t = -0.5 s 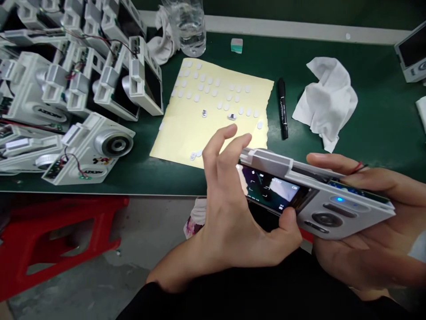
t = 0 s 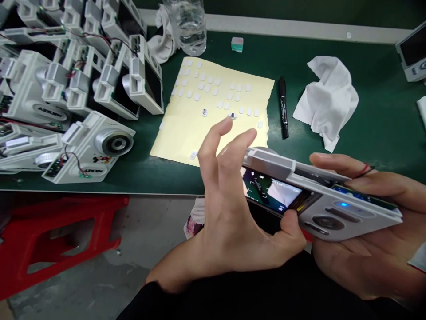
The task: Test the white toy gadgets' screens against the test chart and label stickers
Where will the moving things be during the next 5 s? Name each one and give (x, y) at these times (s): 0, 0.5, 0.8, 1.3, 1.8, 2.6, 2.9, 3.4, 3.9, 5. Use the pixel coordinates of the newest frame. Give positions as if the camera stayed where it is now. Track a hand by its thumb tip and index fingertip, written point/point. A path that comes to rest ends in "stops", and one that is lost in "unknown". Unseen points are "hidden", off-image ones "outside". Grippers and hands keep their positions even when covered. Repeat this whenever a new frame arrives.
white toy camera with flip screen: (311, 196) (314, 192) (296, 183) (290, 204) (289, 187) (264, 163) (266, 164) (265, 165) (268, 168) (335, 211)
left hand: (297, 208)/(279, 138) (309, 222)/(289, 134) (287, 229)/(263, 149) unknown
right hand: (346, 259)/(352, 187) (319, 179)/(294, 173) (399, 130)/(327, 148) (368, 134)/(315, 153) (352, 139)/(313, 150) (280, 167)/(282, 140) (284, 168)/(281, 142) (289, 169)/(283, 143) (297, 152)/(282, 146) (396, 179)/(337, 156)

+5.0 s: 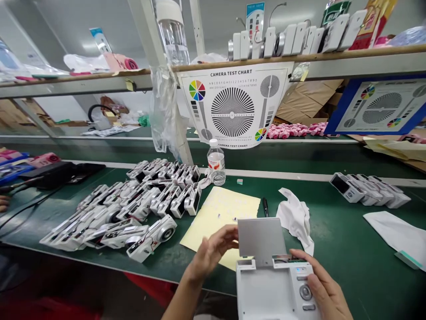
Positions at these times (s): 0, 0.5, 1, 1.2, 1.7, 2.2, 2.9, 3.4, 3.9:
white toy camera with flip screen: (274, 283) (274, 289) (275, 285) (278, 291) (277, 281) (258, 267) (323, 262) (339, 268) (249, 272)
left hand: (209, 240)/(244, 228) (248, 308)/(245, 257) outside/(245, 259) outside/(244, 261) outside/(247, 259) (251, 268)/(221, 220) (212, 261)/(206, 237) unknown

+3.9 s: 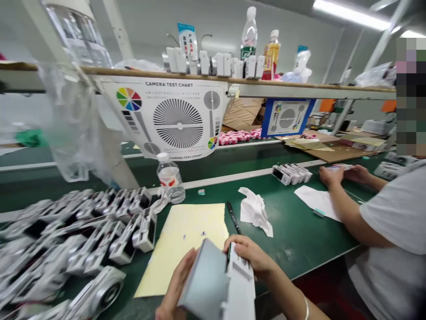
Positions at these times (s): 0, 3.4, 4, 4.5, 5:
white toy camera with flip screen: (226, 284) hidden hidden hidden (228, 267)

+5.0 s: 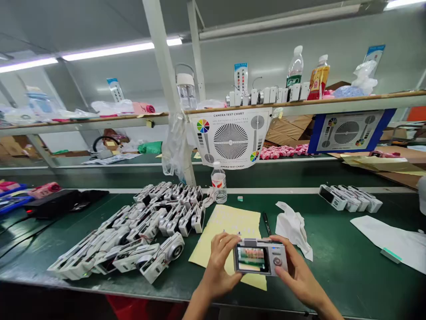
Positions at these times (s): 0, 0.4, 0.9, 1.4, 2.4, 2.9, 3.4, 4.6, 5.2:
white toy camera with flip screen: (260, 257) (263, 267) (262, 264) (264, 266) (275, 255) (267, 259) (259, 264) (264, 267) (265, 267)
left hand: (238, 265)/(241, 239) (244, 278)/(244, 249) (247, 276)/(245, 248) (248, 278)/(246, 248) unknown
right hand: (275, 263)/(270, 238) (275, 272)/(271, 250) (277, 260)/(271, 247) (275, 261)/(272, 249) (270, 273)/(265, 240) unknown

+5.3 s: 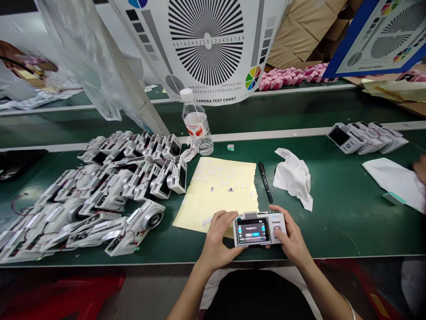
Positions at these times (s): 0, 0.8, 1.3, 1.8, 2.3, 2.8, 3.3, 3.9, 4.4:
white toy camera with flip screen: (260, 229) (260, 229) (259, 228) (259, 228) (259, 228) (260, 228) (260, 228) (241, 246) (238, 247)
left hand: (244, 241)/(239, 214) (243, 239)/(239, 214) (244, 238)/(239, 213) (242, 237)/(239, 212) (243, 240)/(239, 213) (244, 241)/(239, 213) (242, 241)/(238, 213) (247, 280)/(245, 221) (259, 285)/(255, 230)
right hand: (272, 226)/(270, 208) (273, 227)/(270, 208) (272, 227)/(269, 207) (274, 226)/(271, 207) (274, 224)/(270, 206) (279, 220)/(269, 203) (278, 221)/(270, 203) (248, 270)/(244, 241) (251, 267)/(239, 238)

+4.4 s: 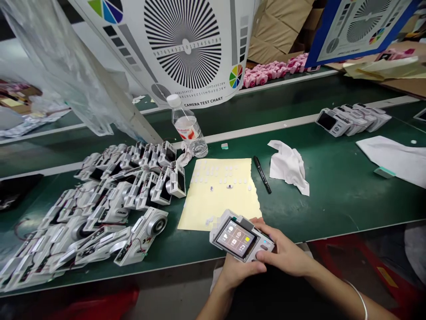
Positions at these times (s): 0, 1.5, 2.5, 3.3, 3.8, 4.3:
white toy camera with flip screen: (242, 239) (239, 227) (254, 223) (257, 222) (257, 223) (255, 230)
left hand: (264, 270)/(256, 221) (251, 250)/(243, 211) (247, 236)/(236, 211) (245, 235)/(238, 209) (248, 235)/(239, 209) (249, 242)/(240, 215)
right hand: (256, 255)/(242, 230) (254, 239)/(241, 216) (266, 218)/(264, 198) (268, 219)/(267, 202) (269, 218)/(266, 202) (273, 229)/(261, 210)

